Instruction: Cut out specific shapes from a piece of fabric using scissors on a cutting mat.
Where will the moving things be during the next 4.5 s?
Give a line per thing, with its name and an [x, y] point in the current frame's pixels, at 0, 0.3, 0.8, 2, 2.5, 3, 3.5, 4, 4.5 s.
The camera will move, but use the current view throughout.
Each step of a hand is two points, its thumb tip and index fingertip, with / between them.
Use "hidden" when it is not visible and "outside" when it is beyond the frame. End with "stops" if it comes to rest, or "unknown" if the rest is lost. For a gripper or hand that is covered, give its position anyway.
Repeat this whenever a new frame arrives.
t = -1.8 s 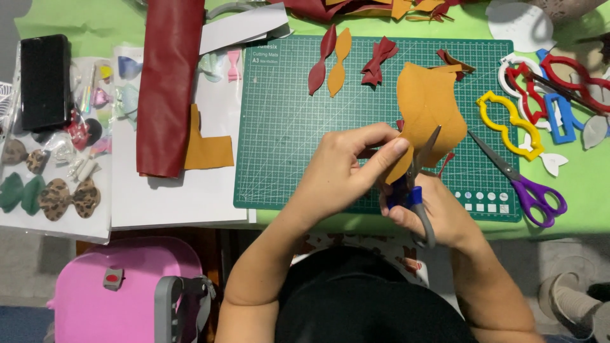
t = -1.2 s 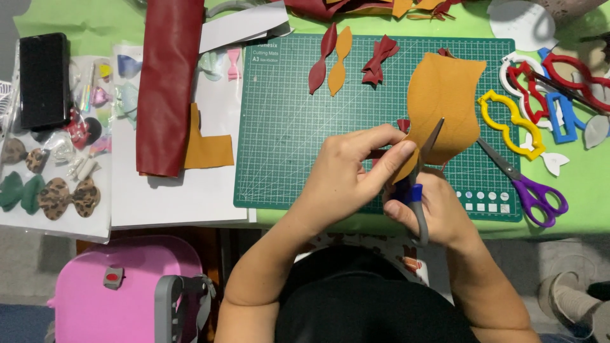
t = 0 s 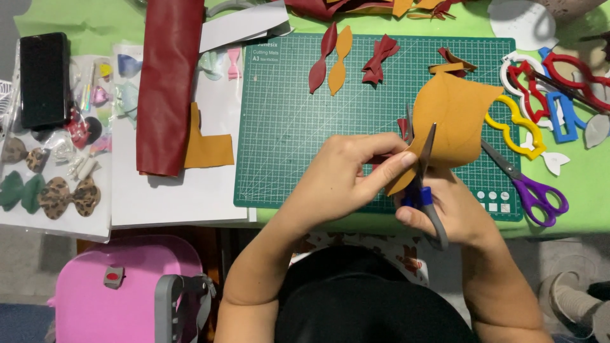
grey and blue scissors: [420, 183] [421, 183] [421, 181] [416, 180] [415, 175] [411, 173] [411, 173] [409, 171] [419, 161]
mustard fabric piece: [450, 119] [449, 119] [448, 118] [443, 106] [432, 100] [432, 108] [431, 106] [431, 109] [432, 114]
left hand: [410, 155]/[411, 168] [409, 158]/[414, 169] [408, 155]/[413, 162] [409, 145]/[411, 154] [412, 123]/[411, 128] [406, 131]/[409, 141] [405, 127]/[409, 138] [417, 121]/[411, 141] [409, 130]/[406, 147]
right hand: [398, 215]/[403, 210] [396, 214]/[409, 209] [394, 209]/[409, 210] [380, 188]/[390, 205] [378, 187]/[388, 202] [373, 194]/[377, 190] [369, 189]/[379, 184] [379, 193]/[386, 194] [383, 188]/[393, 200]

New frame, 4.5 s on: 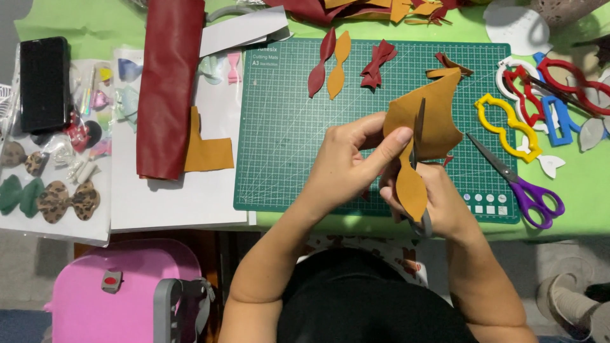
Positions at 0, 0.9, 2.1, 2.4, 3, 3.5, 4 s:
mustard fabric piece: [428, 117] [435, 127] [439, 138] [439, 142] [440, 150] [439, 153] [437, 146]
mustard bow-shaped cutout: hidden [404, 172] [397, 181] [394, 180] [399, 176] [399, 177] [408, 170]
left hand: [406, 133]/[403, 149] [400, 134]/[397, 159] [409, 140]/[410, 161] [405, 143]/[408, 160] stops
right hand: [381, 190]/[391, 202] [384, 193]/[388, 196] [383, 196]/[393, 200] [390, 203]/[401, 207] [398, 200]/[391, 192] [399, 201]/[409, 203] [389, 202]/[401, 209]

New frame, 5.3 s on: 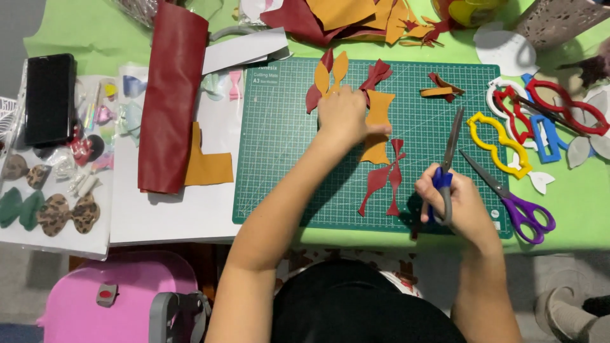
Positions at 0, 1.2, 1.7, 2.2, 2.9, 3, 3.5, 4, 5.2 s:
grey and blue scissors: [445, 170] [404, 209] [403, 195] [407, 199] [413, 198] stops
mustard fabric piece: [377, 129] [384, 133] [388, 131] [391, 130] [384, 141] [383, 140] [383, 134] [384, 135] [394, 138]
mustard bow-shaped cutout: [324, 84] [318, 110] stops
left hand: [388, 133]/[357, 106] [385, 153]/[373, 170] [391, 158]/[381, 173] [395, 162]/[382, 178] [402, 175]/[391, 196] [400, 174]/[390, 195] [402, 167]/[390, 198] [399, 168]/[387, 196] [406, 169]/[391, 190]
right hand: [416, 181]/[422, 195] [376, 233]/[382, 216] [375, 219]/[386, 209] [377, 221]/[389, 220] [379, 231]/[382, 223] [376, 231]/[384, 228] [376, 231]/[386, 231] [378, 227]/[388, 231] [381, 228]/[394, 236]

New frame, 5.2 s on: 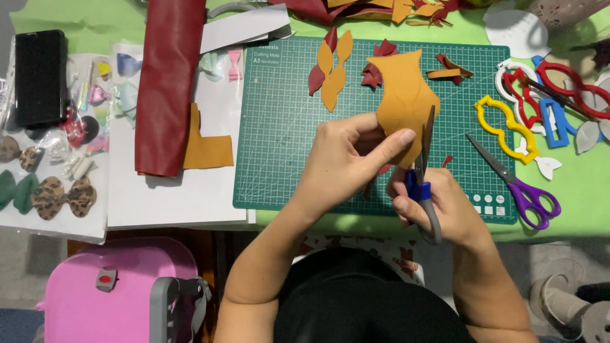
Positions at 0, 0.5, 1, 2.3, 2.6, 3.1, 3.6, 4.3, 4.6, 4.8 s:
mustard fabric piece: [406, 105] [410, 107] [409, 110] [417, 121] [417, 123] [418, 127] [417, 132] stops
left hand: [417, 136]/[400, 159] [415, 144]/[409, 160] [405, 137]/[399, 155] [408, 150]/[386, 171] [410, 152]/[399, 167] [410, 144]/[407, 154] [411, 144]/[405, 155] [411, 149]/[404, 159] [410, 149]/[405, 157] [412, 148]/[397, 162]
right hand: [386, 202]/[399, 211] [390, 200]/[398, 211] [390, 204]/[403, 209] [396, 207]/[411, 211] [397, 206]/[417, 211] [394, 204]/[410, 208] [401, 201]/[409, 197] [388, 201]/[398, 193] [387, 202]/[399, 194] [389, 200]/[393, 194]

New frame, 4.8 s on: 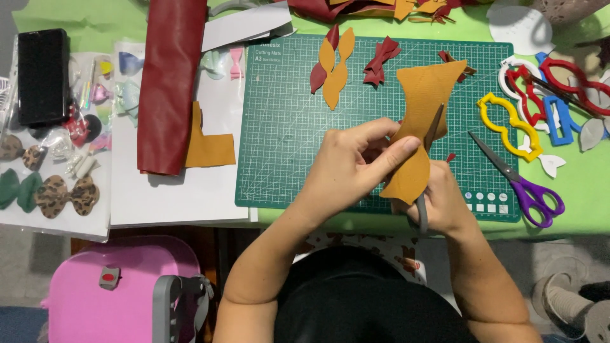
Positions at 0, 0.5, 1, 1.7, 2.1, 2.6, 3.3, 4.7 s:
grey and blue scissors: [425, 171] [427, 169] [424, 167] [419, 167] [420, 165] [418, 164] [417, 161] [417, 168]
mustard fabric piece: [417, 129] [420, 132] [415, 141] [414, 142] [410, 142] [409, 149] [402, 154] [393, 156]
left hand: [414, 145]/[398, 159] [422, 134]/[400, 149] [413, 142]/[391, 154] [413, 142]/[391, 158] [411, 134]/[380, 156] [415, 137]/[404, 143] [410, 134]/[395, 151] [402, 131]/[393, 149]
right hand: [390, 198]/[395, 192] [385, 192]/[390, 185] [385, 199]/[399, 193] [382, 190]/[375, 153] [381, 191]/[384, 202] [382, 190]/[389, 191] [382, 196]/[390, 195] [385, 192]/[402, 204]

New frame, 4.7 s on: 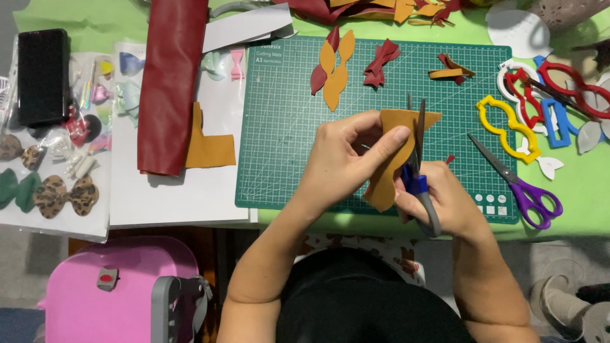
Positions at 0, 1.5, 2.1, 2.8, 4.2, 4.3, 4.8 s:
grey and blue scissors: [417, 170] [423, 170] [422, 170] [423, 155] [408, 179] [406, 173] [408, 171]
mustard fabric piece: [394, 157] [397, 166] [399, 171] [399, 164] [397, 116] [395, 110] [397, 106]
left hand: [403, 132]/[393, 150] [409, 145]/[410, 148] [413, 137]/[416, 142] [410, 142]/[410, 132] [399, 135]/[391, 145] [396, 136]/[389, 146] [399, 138]/[389, 153]
right hand: [386, 193]/[402, 205] [398, 197]/[407, 197] [394, 197]/[403, 201] [391, 170]/[396, 172] [385, 209]/[387, 196] [382, 201]/[388, 193] [379, 196]/[389, 190]

